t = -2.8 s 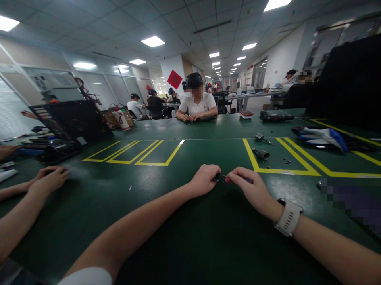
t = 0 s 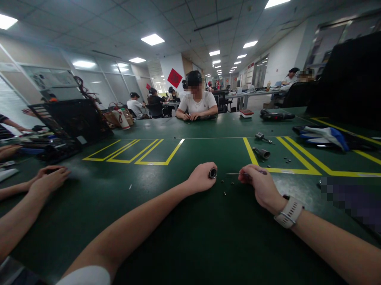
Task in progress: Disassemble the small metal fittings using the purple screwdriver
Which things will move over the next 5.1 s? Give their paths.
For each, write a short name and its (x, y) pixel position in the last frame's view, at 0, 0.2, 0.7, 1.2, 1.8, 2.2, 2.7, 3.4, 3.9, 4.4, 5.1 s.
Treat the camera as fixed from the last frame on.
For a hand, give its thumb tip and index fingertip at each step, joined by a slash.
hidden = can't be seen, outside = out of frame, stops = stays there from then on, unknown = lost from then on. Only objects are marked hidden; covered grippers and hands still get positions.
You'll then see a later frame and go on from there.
purple screwdriver: (248, 173) (245, 171) (238, 173) (245, 167) (268, 148) (263, 154) (255, 189) (250, 207) (250, 207) (255, 205) (247, 219)
cylindrical metal fitting with shaft: (212, 173) (213, 180) (221, 185) (223, 183) (224, 181) (225, 180) (243, 171) (268, 159) (261, 161) stops
cylindrical metal fitting with shaft: (263, 154) (263, 154) (263, 154) (263, 154) (260, 152) (257, 155) (244, 190) (238, 206) (240, 206) (243, 209) (220, 176)
left hand: (215, 178)/(216, 174) (222, 190)/(219, 178) (230, 201)/(232, 180) (235, 191)/(234, 188) (234, 189)/(230, 189) (230, 183)/(228, 182) (232, 162)/(230, 163) (277, 167)/(277, 160) (243, 168)/(242, 165) (251, 217)/(247, 201) (220, 177)/(222, 170)
right hand: (238, 166)/(235, 165) (235, 169)/(234, 169) (228, 172)/(227, 173) (235, 164)/(234, 163) (261, 147)/(263, 145) (253, 156)/(254, 153) (247, 196)/(242, 189) (245, 219)/(235, 207) (244, 217)/(237, 206) (248, 217)/(242, 202) (239, 226)/(239, 226)

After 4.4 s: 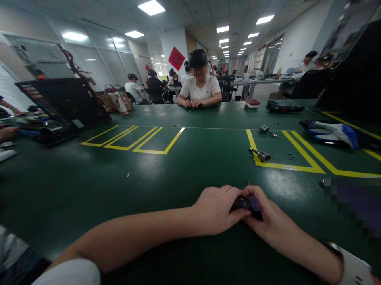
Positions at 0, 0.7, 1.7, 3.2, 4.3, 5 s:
purple screwdriver: (253, 202) (245, 217) (279, 209) (259, 250) (268, 243) (261, 244)
cylindrical metal fitting with shaft: (240, 205) (219, 171) (226, 185) (226, 197) (224, 190) (229, 198)
left hand: (249, 214)/(245, 197) (219, 172)/(222, 165) (225, 190)/(227, 175) (230, 199)/(230, 189) (227, 196)/(226, 180) (229, 202)/(228, 189)
right hand: (245, 213)/(240, 198) (236, 223)/(235, 223) (262, 200)/(261, 216) (251, 244)/(238, 228) (255, 239)/(247, 239) (251, 239)/(237, 223)

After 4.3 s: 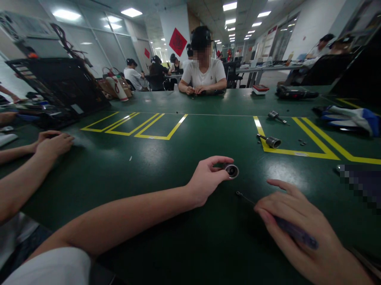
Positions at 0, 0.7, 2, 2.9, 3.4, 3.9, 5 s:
purple screwdriver: (281, 222) (274, 224) (284, 203) (279, 223) (273, 222) (272, 221) (275, 136)
cylindrical metal fitting with shaft: (231, 171) (237, 178) (230, 171) (235, 175) (235, 178) (234, 179) (222, 162)
left hand: (234, 177)/(233, 162) (236, 183)/(236, 171) (230, 174)/(230, 165) (236, 179)/(238, 166) (238, 180)/(239, 169) (237, 179)/(239, 171) (224, 162)/(225, 154)
right hand: (265, 219)/(257, 218) (262, 218)/(247, 203) (265, 195)/(260, 204) (263, 216)/(250, 203) (262, 216)/(247, 203) (260, 215)/(246, 203) (265, 133)/(268, 132)

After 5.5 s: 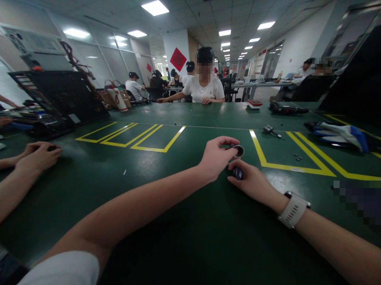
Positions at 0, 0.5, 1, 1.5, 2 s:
purple screwdriver: (238, 172) (225, 204) (226, 203) (250, 190) (248, 190)
cylindrical metal fitting with shaft: (236, 166) (218, 196) (220, 192) (231, 205) (217, 190)
cylindrical metal fitting with shaft: (238, 150) (274, 157) (269, 157) stops
left hand: (239, 151)/(240, 145) (276, 159)/(280, 159) (262, 151)/(262, 149) (245, 218)/(242, 197) (223, 192)/(229, 184)
right hand: (230, 177)/(228, 170) (222, 214)/(212, 200) (223, 213)/(216, 200) (244, 209)/(239, 189) (244, 201)/(238, 192)

